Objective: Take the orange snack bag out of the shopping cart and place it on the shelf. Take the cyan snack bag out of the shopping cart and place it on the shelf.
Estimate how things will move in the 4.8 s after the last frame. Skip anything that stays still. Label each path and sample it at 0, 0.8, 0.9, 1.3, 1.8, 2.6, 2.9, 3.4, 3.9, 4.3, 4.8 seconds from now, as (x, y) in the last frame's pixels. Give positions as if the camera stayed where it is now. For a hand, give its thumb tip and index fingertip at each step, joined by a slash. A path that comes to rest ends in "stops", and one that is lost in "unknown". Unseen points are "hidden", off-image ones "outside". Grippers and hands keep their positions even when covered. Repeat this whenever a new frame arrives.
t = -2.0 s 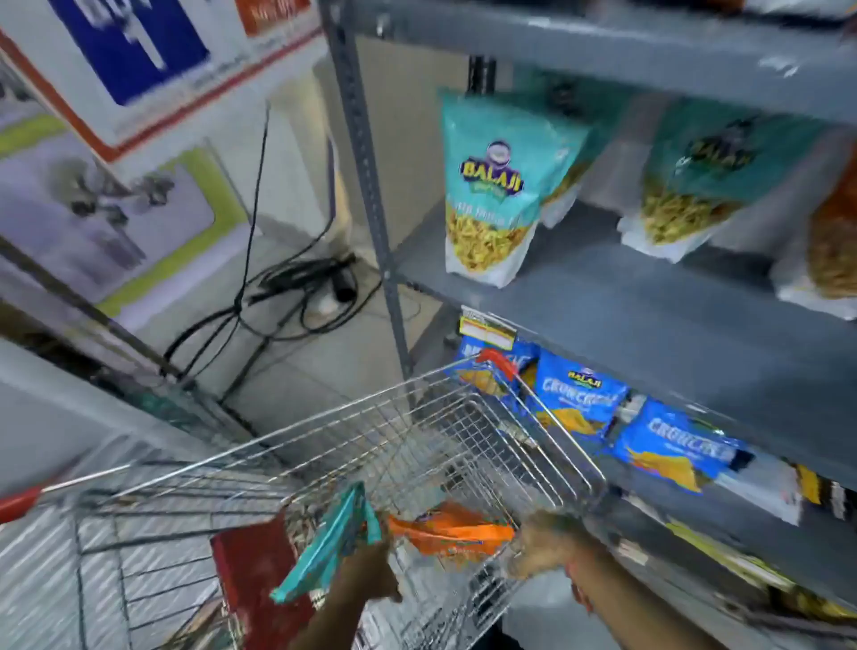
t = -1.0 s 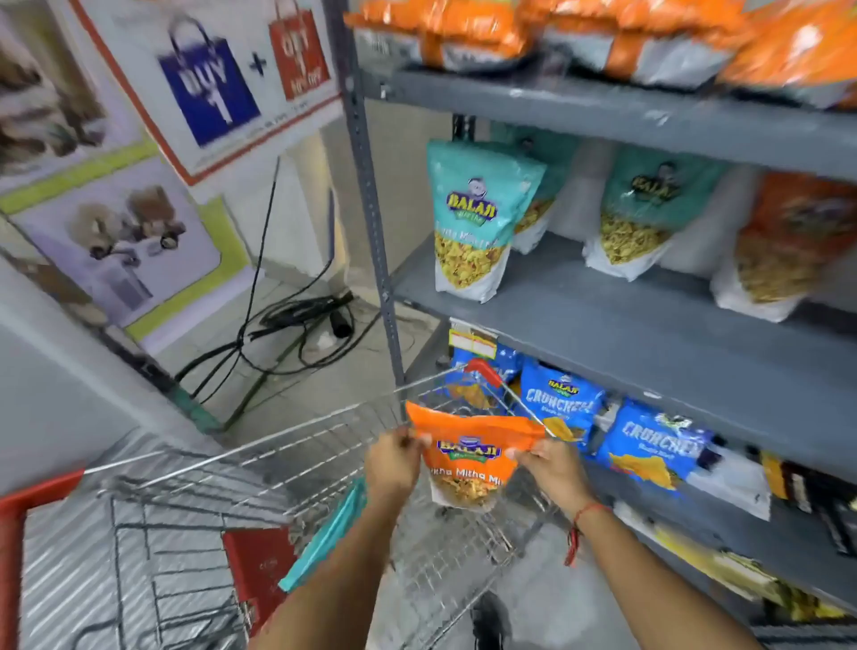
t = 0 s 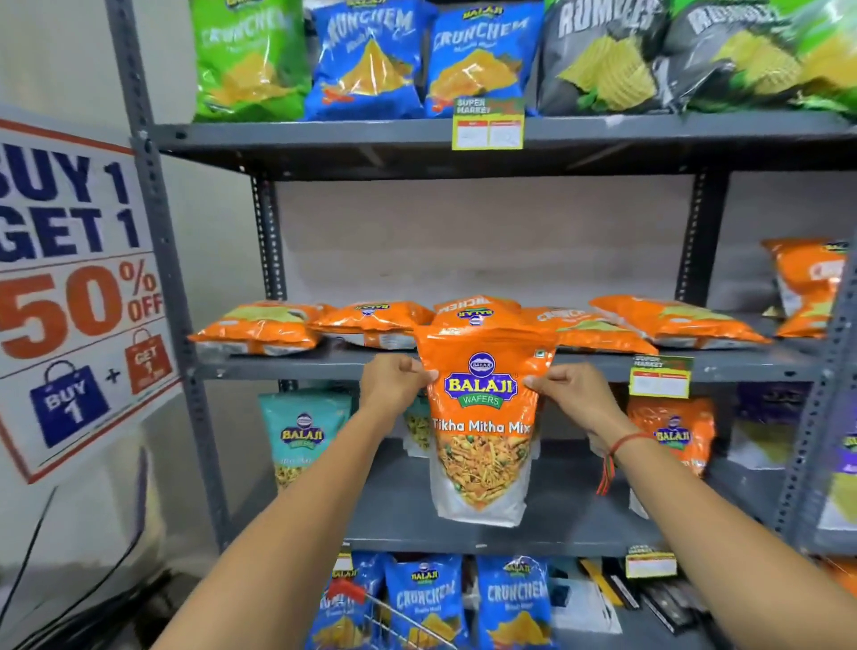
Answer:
orange Balaji Tikha Mitha Mix pouch: (483, 421) (541, 454) stops
cyan Balaji Khatta Mitha Mix pouch: outside outside outside outside outside outside outside outside (347, 468) (401, 433) (412, 459)
left hand: (436, 370)/(428, 385) (511, 428)/(508, 437) (514, 429)/(511, 437) (505, 426)/(496, 430) (322, 468)/(300, 467) outside outside outside (284, 429)/(286, 430) (346, 382)/(347, 383) (372, 429)/(372, 428)
right hand: (523, 378)/(524, 385) (568, 426)/(572, 442) (569, 427)/(573, 442) (562, 421)/(575, 421) (406, 434)/(415, 418) outside outside outside (390, 428)/(389, 437) (441, 393)/(440, 396) (443, 433)/(443, 440)

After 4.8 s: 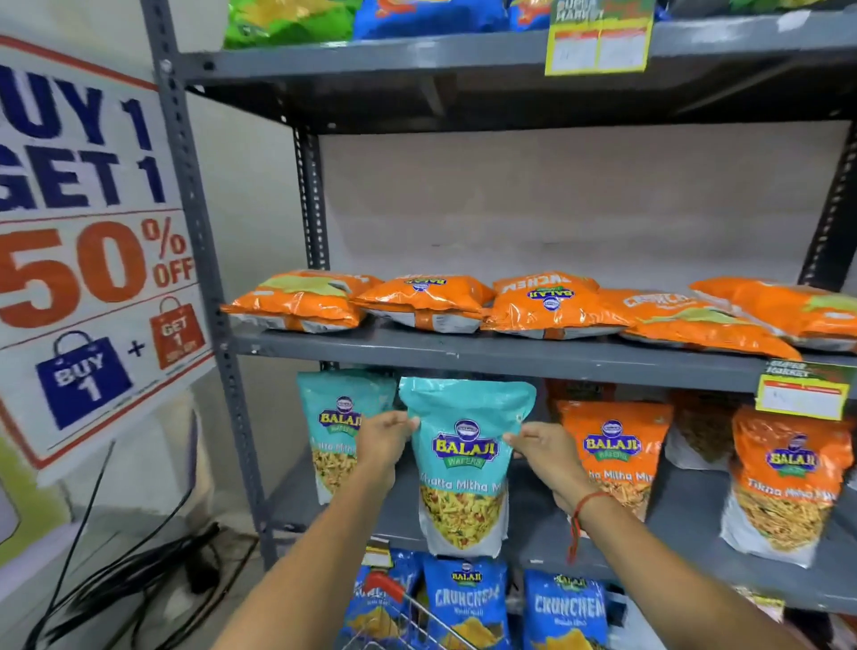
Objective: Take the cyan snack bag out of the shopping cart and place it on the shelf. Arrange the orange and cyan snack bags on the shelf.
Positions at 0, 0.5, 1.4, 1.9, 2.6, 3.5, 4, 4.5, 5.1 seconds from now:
cyan Balaji Khatta Mitha Mix pouch: (465, 465) (477, 451) stops
left hand: (419, 425)/(420, 425) (438, 422)/(437, 421) (465, 505)/(442, 481) (479, 500)/(462, 479) (592, 530)/(562, 505) (667, 544)/(658, 526) (764, 552)/(728, 524) (763, 542)/(722, 517) (494, 559)/(468, 541)
right hand: (503, 437)/(503, 445) (508, 432)/(505, 435) (484, 517)/(492, 490) (512, 522)/(533, 486) (636, 538)/(656, 514) (716, 560)/(736, 533) (804, 558)/(819, 537) (793, 558)/(814, 535) (586, 595)/(595, 573)

